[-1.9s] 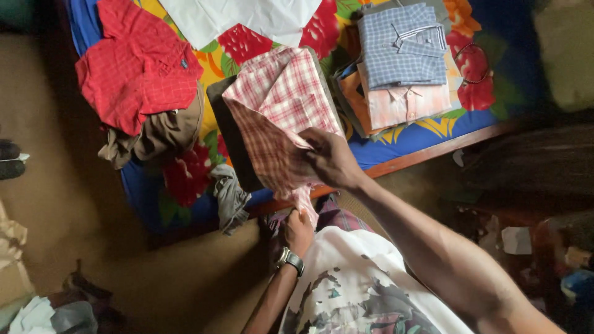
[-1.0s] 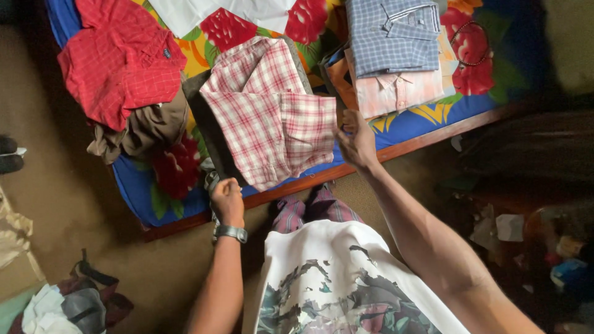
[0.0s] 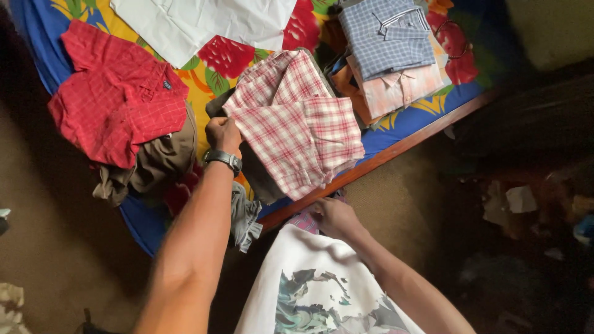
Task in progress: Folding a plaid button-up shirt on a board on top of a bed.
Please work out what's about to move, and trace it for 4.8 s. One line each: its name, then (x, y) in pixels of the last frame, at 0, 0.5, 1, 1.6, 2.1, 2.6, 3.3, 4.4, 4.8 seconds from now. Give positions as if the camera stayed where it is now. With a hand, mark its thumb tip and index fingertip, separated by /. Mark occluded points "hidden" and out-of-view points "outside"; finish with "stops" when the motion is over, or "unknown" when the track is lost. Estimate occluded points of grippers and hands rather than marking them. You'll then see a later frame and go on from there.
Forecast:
red and white plaid shirt: (292, 125) (293, 124) (295, 118) (285, 123) (290, 130) (289, 121) (291, 113) (304, 123) (302, 126)
left hand: (232, 119)/(232, 122) (238, 133)/(236, 139) (290, 219)/(281, 207) (292, 206)/(289, 214) (304, 218)/(302, 217) (292, 208)/(292, 204) (234, 113)/(234, 119) (263, 213)/(263, 212) (287, 219)/(287, 219)
right hand: (314, 215)/(317, 205) (305, 223)/(308, 212) (351, 227)/(351, 226) (329, 221)/(332, 219) (326, 230)/(328, 222) (337, 233)/(342, 228) (364, 232)/(366, 227) (364, 161)/(368, 160) (362, 151)/(365, 147)

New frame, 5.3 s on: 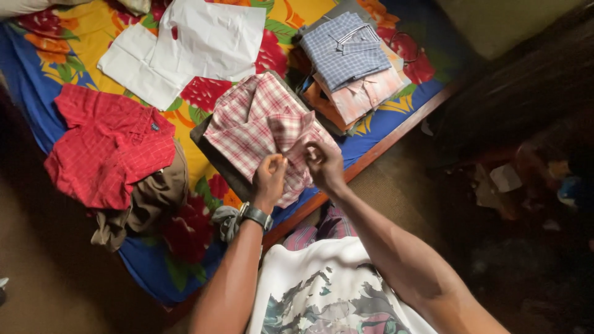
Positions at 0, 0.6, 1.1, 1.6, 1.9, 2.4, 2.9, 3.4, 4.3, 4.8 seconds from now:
red and white plaid shirt: (266, 135) (270, 135) (261, 136) (261, 136) (261, 136) (262, 139) (266, 142) (266, 142) (274, 159) (286, 164)
left hand: (285, 160)/(283, 158) (260, 157)/(258, 163) (241, 171)/(235, 171) (239, 170)/(236, 173) (238, 172)/(232, 174) (238, 174)/(225, 170) (249, 224)/(239, 230) (287, 223)/(277, 220) (306, 242)/(301, 235) (301, 231)/(291, 221)
right hand: (305, 157)/(304, 147) (278, 189)/(274, 171) (320, 216)/(319, 204) (336, 224)/(338, 211) (336, 225)/(336, 214) (335, 225)/(335, 216) (347, 201)/(348, 186) (338, 184)/(334, 153) (353, 200)/(345, 197) (354, 193)/(348, 186)

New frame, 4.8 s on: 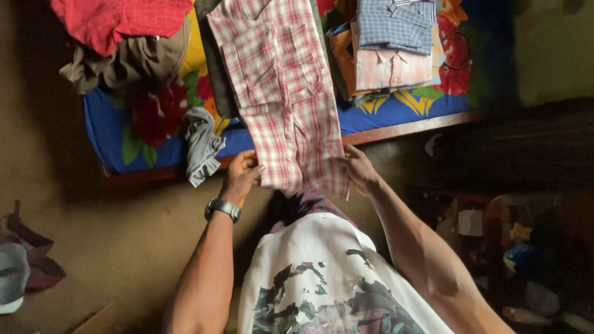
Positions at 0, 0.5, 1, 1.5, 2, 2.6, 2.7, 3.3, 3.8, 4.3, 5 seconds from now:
red and white plaid shirt: (283, 93) (285, 105) (291, 112) (289, 108) (282, 94) (266, 64) (264, 60) (265, 62) (266, 57) (259, 63) (261, 58)
left hand: (263, 169)/(258, 156) (268, 177)/(268, 176) (284, 198)/(276, 189) (283, 194)/(268, 179) (261, 172)/(266, 169) (243, 145)/(248, 141) (245, 145)/(245, 142) (255, 146)/(251, 143) (262, 157)/(256, 144) (258, 155)/(262, 138) (254, 136)/(252, 129)
right hand: (333, 160)/(331, 152) (344, 174)/(341, 169) (353, 179)/(354, 169) (362, 173)/(356, 164) (359, 151)/(350, 151) (330, 107)/(326, 109) (330, 106)/(323, 106) (327, 114)/(330, 115) (329, 124)/(332, 116) (323, 113)/(326, 110) (321, 116)/(323, 111)

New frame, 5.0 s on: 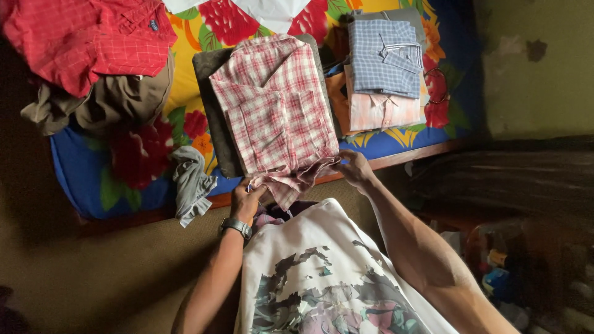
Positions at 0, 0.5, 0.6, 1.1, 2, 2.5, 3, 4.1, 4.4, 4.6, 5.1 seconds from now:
red and white plaid shirt: (278, 119) (283, 129) (285, 128) (284, 128) (288, 121) (288, 121) (290, 117) (289, 113) (294, 110) (290, 117) (280, 113)
left hand: (265, 186)/(263, 178) (257, 190)/(254, 181) (255, 188)/(250, 176) (262, 195)/(244, 182) (262, 209)/(258, 193) (263, 214)/(262, 210) (257, 206)/(249, 203) (267, 193)/(261, 172) (258, 188)/(244, 147) (265, 189)/(249, 149) (249, 172)/(249, 165)
right hand: (331, 168)/(332, 163) (337, 156)/(337, 156) (337, 154)/(338, 154) (339, 165)/(335, 163) (332, 190)/(330, 192) (336, 186)/(332, 188) (343, 186)/(344, 185) (291, 197)/(287, 172) (292, 194)/(289, 170) (286, 193)/(283, 179) (313, 189)/(307, 148)

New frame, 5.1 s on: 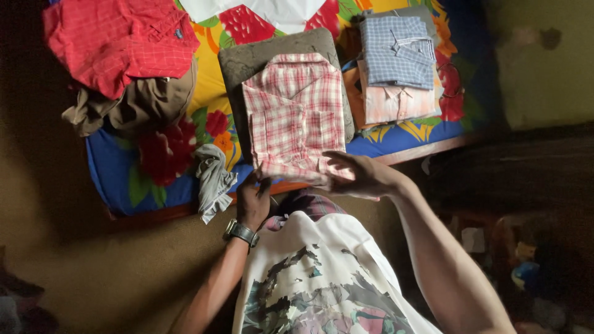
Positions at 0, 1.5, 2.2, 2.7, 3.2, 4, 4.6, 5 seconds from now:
red and white plaid shirt: (297, 121) (283, 120) (290, 137) (287, 97) (294, 135) (290, 130) stops
left hand: (269, 179)/(268, 172) (234, 112)/(220, 108) (238, 123)/(228, 123) (225, 127)/(224, 119) (254, 180)/(255, 176) (244, 143)/(236, 145) (239, 143)/(233, 146) (242, 148)/(239, 154)
right hand: (332, 193)/(325, 154) (320, 113)/(332, 107) (330, 100)/(331, 102) (360, 93)/(356, 83) (352, 158)/(342, 147) (339, 116)/(337, 118) (336, 113)/(336, 117) (334, 120)/(337, 121)

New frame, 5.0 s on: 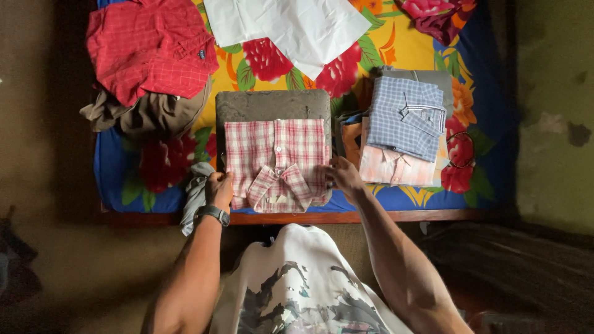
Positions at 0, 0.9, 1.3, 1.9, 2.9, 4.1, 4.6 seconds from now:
red and white plaid shirt: (277, 164) (273, 175) (288, 167) (279, 171) (282, 160) (368, 183) (481, 165)
left hand: (230, 171)/(228, 176) (237, 203)/(229, 204) (257, 136)/(251, 126) (239, 174)/(230, 171) (246, 136)/(237, 127) (261, 214)/(255, 206) (283, 214)/(277, 192)
right hand: (320, 166)/(325, 167) (340, 193)/(334, 197) (303, 216)/(303, 213) (319, 172)/(319, 175) (310, 193)/(309, 194) (408, 180)/(404, 173) (481, 164)/(481, 155)

